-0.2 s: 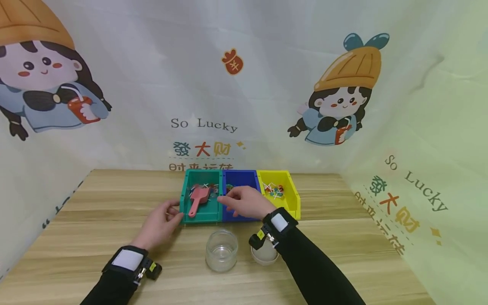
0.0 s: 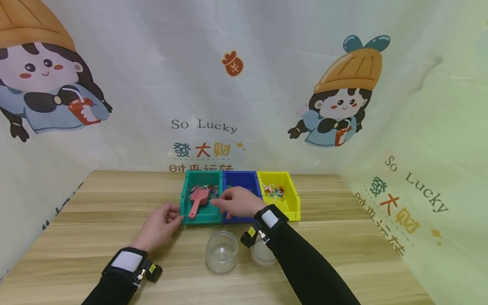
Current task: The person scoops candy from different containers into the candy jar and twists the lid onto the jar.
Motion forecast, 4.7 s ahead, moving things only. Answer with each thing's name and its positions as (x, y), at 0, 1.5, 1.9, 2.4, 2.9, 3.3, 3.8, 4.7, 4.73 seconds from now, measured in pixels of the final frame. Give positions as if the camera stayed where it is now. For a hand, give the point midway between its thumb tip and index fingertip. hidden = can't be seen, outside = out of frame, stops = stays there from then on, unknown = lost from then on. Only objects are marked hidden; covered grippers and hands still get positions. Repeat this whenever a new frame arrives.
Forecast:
pink plastic scoop: (199, 197) (195, 195) (197, 187) (204, 194) (209, 202) (207, 197) (209, 192) (200, 196) (200, 196)
right hand: (211, 202) (187, 212) (187, 209) (203, 185) (202, 191) (205, 196) (210, 187) (213, 184) (213, 184)

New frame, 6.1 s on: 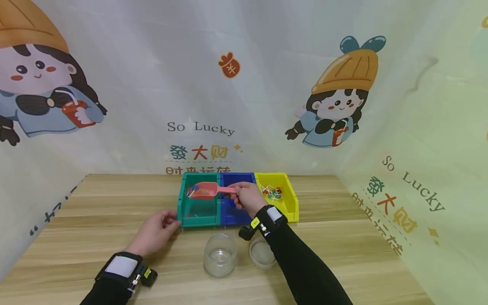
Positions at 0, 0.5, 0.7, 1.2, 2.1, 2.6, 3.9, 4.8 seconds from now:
pink plastic scoop: (208, 191) (219, 187) (224, 187) (235, 194) (252, 206) (254, 208) (249, 226) (245, 226)
scoopful of flat lollipops: (196, 191) (206, 187) (211, 187) (222, 194) (239, 206) (240, 209) (237, 230) (220, 255)
left hand: (179, 216) (181, 218) (190, 222) (207, 236) (217, 245) stops
right hand: (227, 185) (236, 181) (242, 181) (253, 187) (271, 199) (273, 200) (266, 206) (262, 206)

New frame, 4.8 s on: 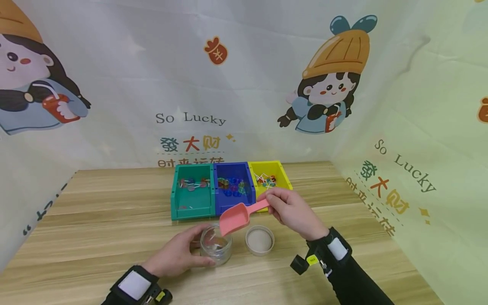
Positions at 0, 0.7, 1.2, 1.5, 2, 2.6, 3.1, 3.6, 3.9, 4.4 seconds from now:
pink plastic scoop: (239, 217) (241, 218) (243, 212) (244, 207) (246, 203) (251, 196) (247, 194) (243, 198) (238, 195) (232, 186)
left hand: (212, 237) (211, 236) (201, 214) (185, 192) (173, 185) (175, 190) stops
right hand: (256, 197) (258, 199) (261, 196) (263, 193) (265, 189) (266, 185) (256, 185) (240, 190) (237, 192) (230, 186)

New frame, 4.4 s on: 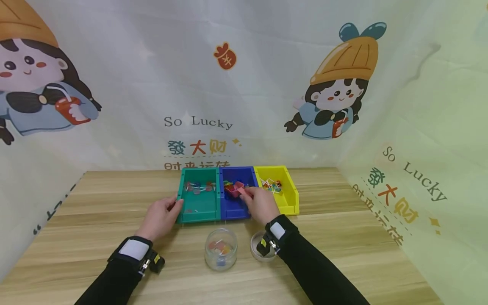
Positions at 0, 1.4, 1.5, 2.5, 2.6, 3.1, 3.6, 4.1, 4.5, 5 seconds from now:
pink plastic scoop: (237, 190) (234, 189) (234, 189) (250, 185) (252, 186) (255, 188) (255, 197) (249, 217) (245, 222) (244, 223)
pink-red candy: hidden (229, 188) (229, 188) (240, 184) (241, 185) (244, 188) (242, 199) (236, 222) (233, 233) (219, 247)
left hand: (180, 193) (181, 193) (181, 193) (178, 194) (178, 194) (197, 217) (214, 236) (218, 238) stops
right hand: (236, 190) (239, 188) (240, 188) (266, 186) (267, 185) (273, 186) (275, 190) (267, 199) (260, 202) (259, 203)

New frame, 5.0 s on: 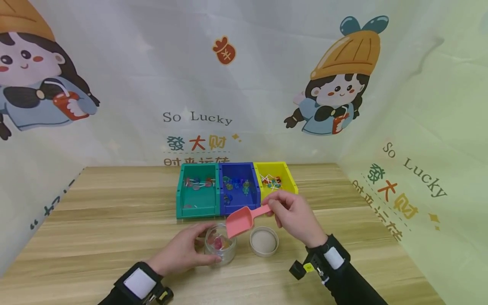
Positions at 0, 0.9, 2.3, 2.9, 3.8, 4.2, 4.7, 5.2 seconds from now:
pink plastic scoop: (243, 219) (246, 216) (272, 178) (284, 176) (281, 195) (277, 186) (270, 184) (272, 182)
left hand: (216, 235) (212, 223) (176, 185) (180, 186) stops
right hand: (258, 200) (263, 199) (291, 175) (300, 173) (280, 191) (275, 185) (268, 186) (273, 188)

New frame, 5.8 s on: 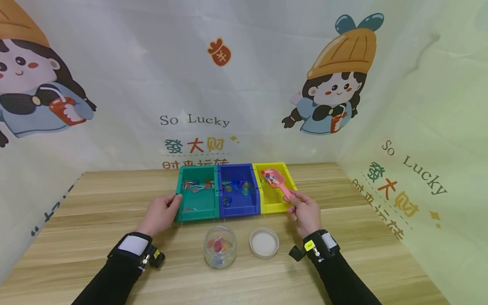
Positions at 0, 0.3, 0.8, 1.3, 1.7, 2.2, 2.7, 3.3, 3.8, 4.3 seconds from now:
pink plastic scoop: (276, 180) (277, 182) (283, 180) (285, 180) (282, 181) (275, 186) (258, 202) (244, 224) stops
scoopful of small round lollipops: (271, 178) (273, 179) (279, 179) (280, 178) (276, 179) (268, 186) (251, 203) (232, 232) (221, 247) (221, 247)
left hand: (181, 190) (178, 189) (170, 188) (181, 203) (205, 227) (216, 237) stops
right hand: (281, 190) (285, 189) (294, 188) (299, 184) (299, 184) (293, 186) (278, 194) (260, 206) stops

